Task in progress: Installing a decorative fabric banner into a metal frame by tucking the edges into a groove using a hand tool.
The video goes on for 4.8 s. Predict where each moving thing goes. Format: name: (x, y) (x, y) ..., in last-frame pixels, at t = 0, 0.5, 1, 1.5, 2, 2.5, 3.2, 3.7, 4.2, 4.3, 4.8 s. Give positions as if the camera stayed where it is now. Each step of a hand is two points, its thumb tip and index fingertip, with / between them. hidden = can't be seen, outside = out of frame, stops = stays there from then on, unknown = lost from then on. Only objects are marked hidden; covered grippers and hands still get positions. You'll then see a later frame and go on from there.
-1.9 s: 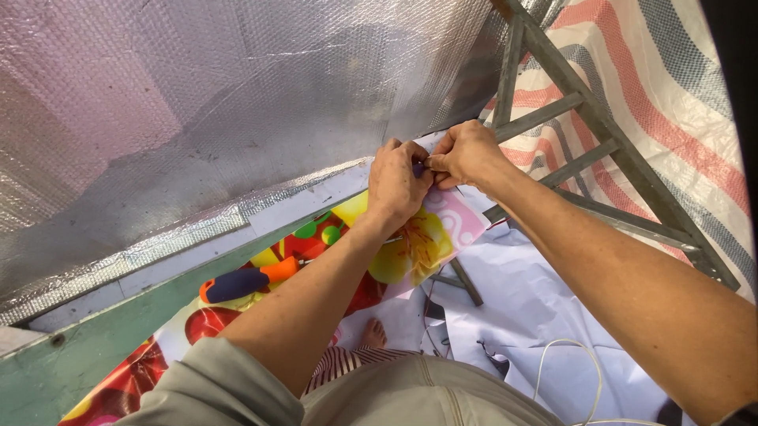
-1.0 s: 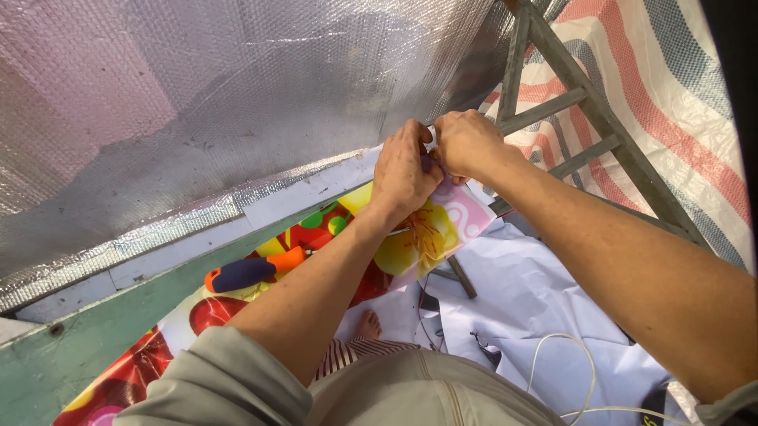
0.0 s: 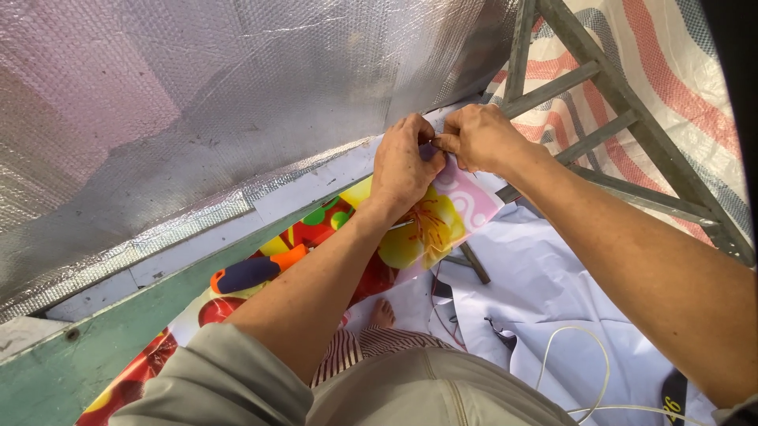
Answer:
right hand: (435, 145)/(452, 154) (433, 136)/(448, 152) (437, 131)/(446, 152) (440, 131)/(450, 153) (438, 124)/(454, 157) (433, 120)/(455, 161) (437, 124)/(452, 157) (434, 132)/(449, 139) stops

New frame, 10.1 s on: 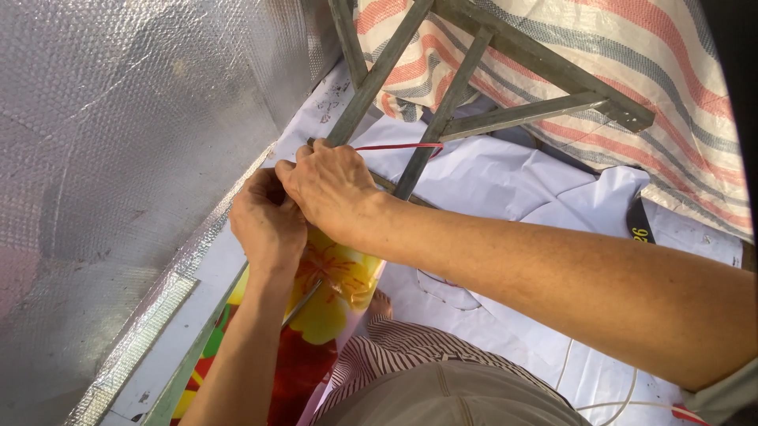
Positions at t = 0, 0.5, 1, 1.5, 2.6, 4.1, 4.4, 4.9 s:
left hand: (296, 184)/(297, 180) (283, 187)/(295, 176) (294, 195)/(296, 176) (295, 191)/(295, 177) (289, 196)/(280, 169) (285, 192)/(277, 172) stops
right hand: (298, 184)/(306, 184) (307, 184)/(320, 183) (303, 178)/(317, 171) (288, 179)/(305, 178) (303, 176)/(312, 173) (307, 193)/(309, 171) (314, 193)/(310, 179) (300, 189)/(308, 182)

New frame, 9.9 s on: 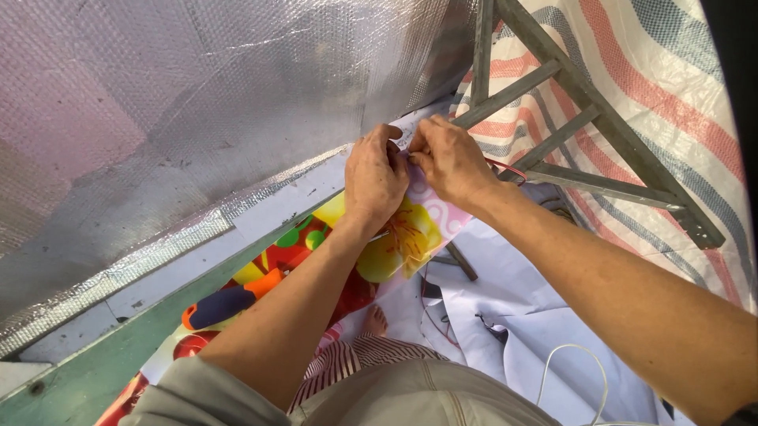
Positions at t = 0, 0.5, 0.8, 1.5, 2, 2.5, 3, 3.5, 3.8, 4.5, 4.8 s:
pink floral printed banner: (353, 286) (353, 285) (350, 281) (271, 333) (247, 354) (266, 402) outside outside outside outside outside
orange and blue screwdriver: (251, 292) (251, 292) (251, 292) (251, 292) (251, 292) (286, 286) outside (285, 385) (289, 403) (249, 408) (263, 385)
left hand: (398, 155)/(399, 136) (394, 156)/(401, 134) (386, 147)/(394, 124) (241, 391)/(205, 348) (245, 389)/(196, 343) (254, 383)/(209, 342) (244, 376)/(207, 341) outside/(168, 362) outside outside outside
right hand: (412, 157)/(417, 152) (443, 180)/(436, 158) (420, 213)/(409, 176) (414, 216)/(410, 182) (420, 219)/(409, 177) (275, 307)/(262, 287) outside/(232, 403) (282, 413)/(255, 353) outside/(259, 368) (245, 425)/(236, 374) (263, 405)/(263, 359)

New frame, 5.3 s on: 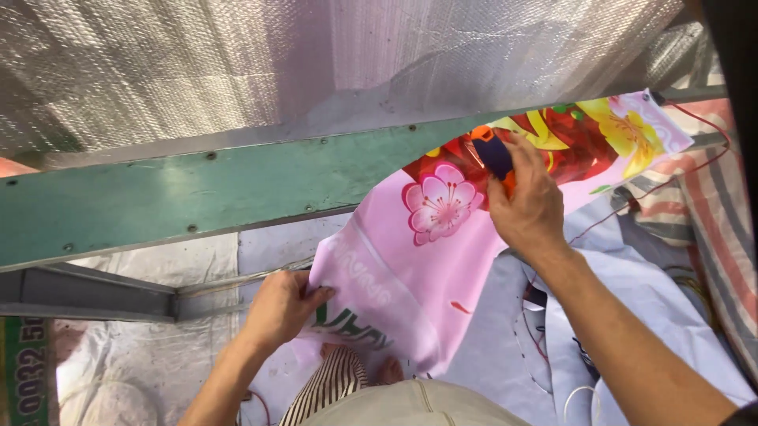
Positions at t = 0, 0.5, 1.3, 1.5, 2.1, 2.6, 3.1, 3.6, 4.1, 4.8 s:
pink floral printed banner: (438, 237) (447, 246) (406, 236) (379, 222) (315, 211) (318, 213) (341, 244) (373, 252) (315, 266) (280, 241)
orange and blue screwdriver: (506, 174) (495, 194) (356, 194) (300, 181) (294, 144) (309, 151) (312, 179) (321, 179) (299, 179) (298, 183)
left hand: (328, 293)/(310, 305) (313, 285)/(294, 297) (264, 203)/(253, 200) (267, 196)/(260, 186) (262, 208)/(268, 197) (224, 161)/(241, 209) (258, 277)/(253, 271) (257, 291)/(256, 291) (75, 336)/(76, 329) (65, 343)/(71, 351)
right hand: (493, 182)/(498, 146) (483, 199)/(486, 164) (352, 205)/(322, 155) (299, 192)/(277, 128) (279, 164)/(284, 139) (296, 183)/(304, 180) (303, 220)/(324, 200) (313, 218)/(324, 215) (293, 207)/(299, 207) (286, 201)/(296, 205)

